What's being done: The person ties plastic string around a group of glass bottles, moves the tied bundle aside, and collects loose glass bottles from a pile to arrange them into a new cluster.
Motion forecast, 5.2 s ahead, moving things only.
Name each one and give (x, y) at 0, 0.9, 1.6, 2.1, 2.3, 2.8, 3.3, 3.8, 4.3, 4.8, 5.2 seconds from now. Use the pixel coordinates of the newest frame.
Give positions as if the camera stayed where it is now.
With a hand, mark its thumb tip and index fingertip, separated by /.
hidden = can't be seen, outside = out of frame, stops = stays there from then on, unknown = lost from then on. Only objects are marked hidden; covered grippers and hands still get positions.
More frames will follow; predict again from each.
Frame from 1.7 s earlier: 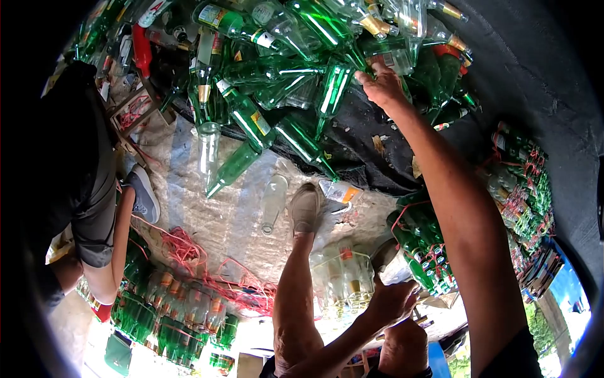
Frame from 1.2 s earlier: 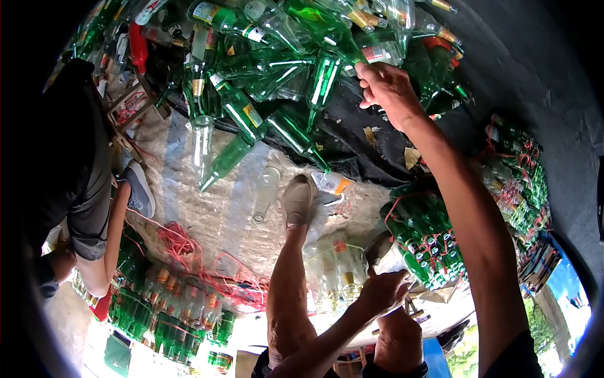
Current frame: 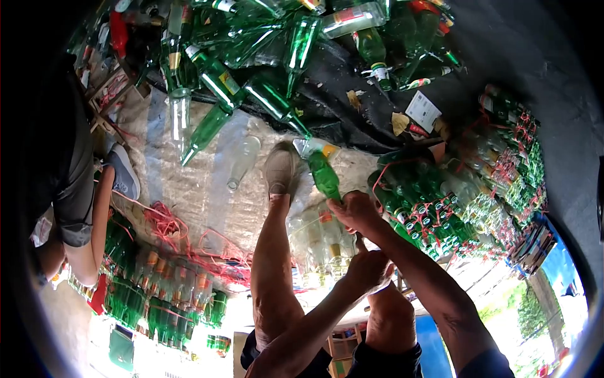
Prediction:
green bottle with white neck label: (373, 53) (373, 53) (378, 62) (376, 121) (362, 169) (347, 184) (343, 181) stops
green glass bottle: hidden hidden hidden hidden hidden hidden hidden (407, 26) (407, 26) (410, 25) (421, 44)
right hand: (328, 201)/(342, 217) (375, 87)/(396, 98) (389, 89)/(386, 101) (392, 177)/(395, 166) (381, 200)/(384, 210) (358, 211)/(366, 217) (351, 210)/(359, 226) (379, 127)/(385, 146) (420, 52)/(421, 63) (413, 38)/(407, 48) (431, 56)/(421, 61)

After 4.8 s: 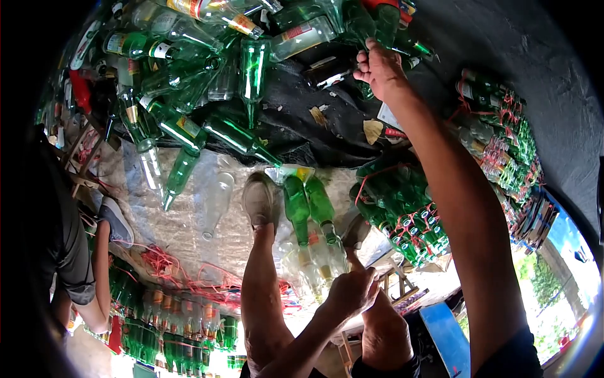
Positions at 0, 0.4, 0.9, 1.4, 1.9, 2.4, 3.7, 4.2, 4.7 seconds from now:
green glass bottle: (361, 25) (376, 44) (401, 84) (377, 206) (351, 213) (352, 205) (357, 203) stops
green glass bottle: hidden hidden (396, 118) (396, 118) (396, 118) (396, 118) (391, 144) (321, 187) (312, 188)
right hand: (366, 39)/(361, 52) (388, 57)/(379, 65) (424, 113)/(408, 124) (391, 236)/(388, 246) (353, 232)/(354, 239) (357, 225)/(366, 216) (401, 169)/(394, 180) (345, 217)/(352, 216) (322, 219)/(337, 220)

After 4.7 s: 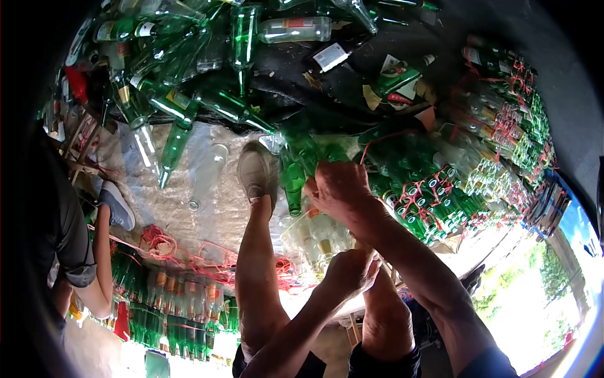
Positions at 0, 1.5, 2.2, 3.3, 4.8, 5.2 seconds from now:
green bottle with red and white label: (400, 77) (398, 83) (392, 95) (330, 156) (329, 165) (330, 163)
left hand: (376, 265)/(372, 255) (379, 260)/(374, 255) (379, 259)/(374, 253) (380, 262)/(370, 259) (378, 261)/(363, 227) (379, 259)/(371, 255)
right hand: (313, 183)/(329, 184) (400, 72)/(408, 83) (374, 102)/(390, 88) (342, 170)/(319, 144) (340, 176)/(315, 154) (319, 137)/(304, 132)

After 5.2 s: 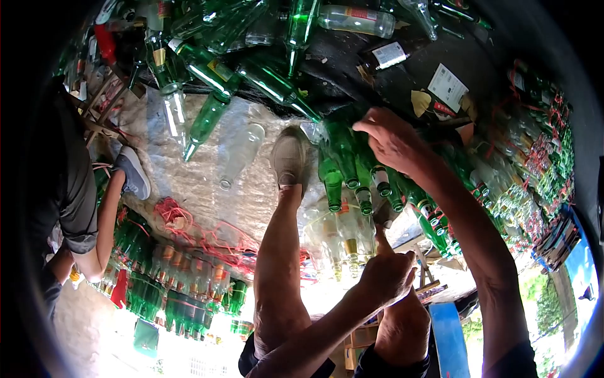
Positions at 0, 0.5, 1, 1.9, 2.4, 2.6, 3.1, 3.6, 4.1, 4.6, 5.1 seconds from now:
green glass bottle: (276, 88) (275, 87) (260, 86) (312, 224) (345, 231) (361, 218) (375, 207) (372, 214) stops
clear glass bottle: (420, 15) (420, 15) (420, 15) (420, 15) (420, 15) (420, 15) (420, 15) (420, 15) (420, 15) (420, 15) (414, 4)
left hand: (413, 269)/(406, 264) (409, 276)/(405, 268) (410, 273)/(408, 257) (406, 288)/(408, 276) (403, 297)/(405, 287) (402, 297)/(405, 288) (406, 297)/(400, 294) (404, 297)/(400, 292) (404, 297)/(400, 294) (413, 292)/(406, 288) (414, 287)/(407, 279)
right hand: (374, 134)/(359, 127) (313, 126)/(307, 121) (279, 126)/(275, 126) (341, 286)/(330, 279) (358, 280)/(358, 276) (366, 259)/(365, 254) (371, 240)/(376, 234) (370, 242)/(371, 222) (392, 254)/(395, 240) (428, 50)/(444, 38) (424, 33)/(434, 26)

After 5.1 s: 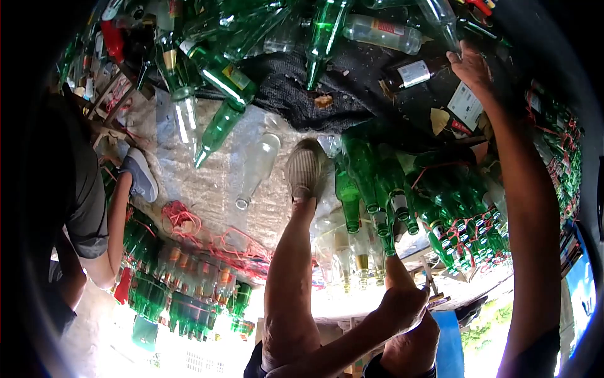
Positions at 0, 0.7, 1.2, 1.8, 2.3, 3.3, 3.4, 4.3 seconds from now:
clear glass bottle: (440, 19) (448, 24) (208, 158) (215, 158) (221, 171) (218, 182) stops
green glass bottle: (326, 34) (326, 34) (326, 34) (326, 34) (326, 34) (330, 35) (326, 47) (346, 114)
right hand: (449, 51)/(458, 44) (485, 85)/(475, 96) (277, 194)/(306, 194) (214, 218)/(205, 208) (213, 216)/(213, 212) (297, 68)/(314, 65) (302, 72)/(316, 69) (361, 143)/(382, 142)

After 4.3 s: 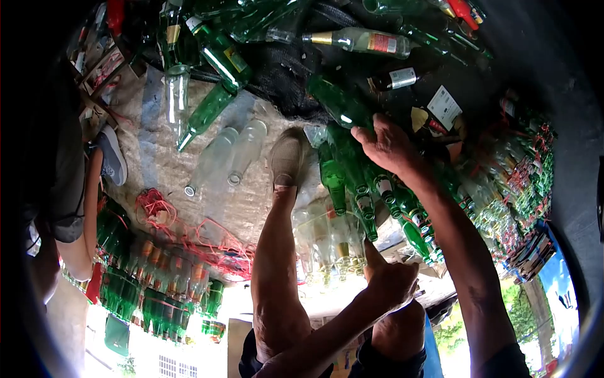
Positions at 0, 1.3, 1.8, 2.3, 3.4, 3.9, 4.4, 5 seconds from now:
clear bottle with red label: (363, 42) (369, 40) (360, 48) (267, 82) (228, 123) stops
brown bottle with white label: (402, 77) (402, 77) (402, 77) (402, 77) (402, 77) (402, 77) (395, 69) (333, 32)
left hand: (415, 285)/(406, 278) (421, 283)/(413, 277) (422, 281)/(413, 274) (424, 288)/(416, 280) (421, 273)/(413, 264) (425, 278)/(418, 268) (425, 275)/(421, 265) (418, 275)/(412, 271)
right hand: (354, 128)/(372, 129) (353, 53)/(346, 36) (339, 52)/(327, 43) (271, 87)/(254, 73) (229, 138)/(221, 130) (395, 60)/(397, 72) (418, 58)/(418, 63) (366, 29)/(363, 41)

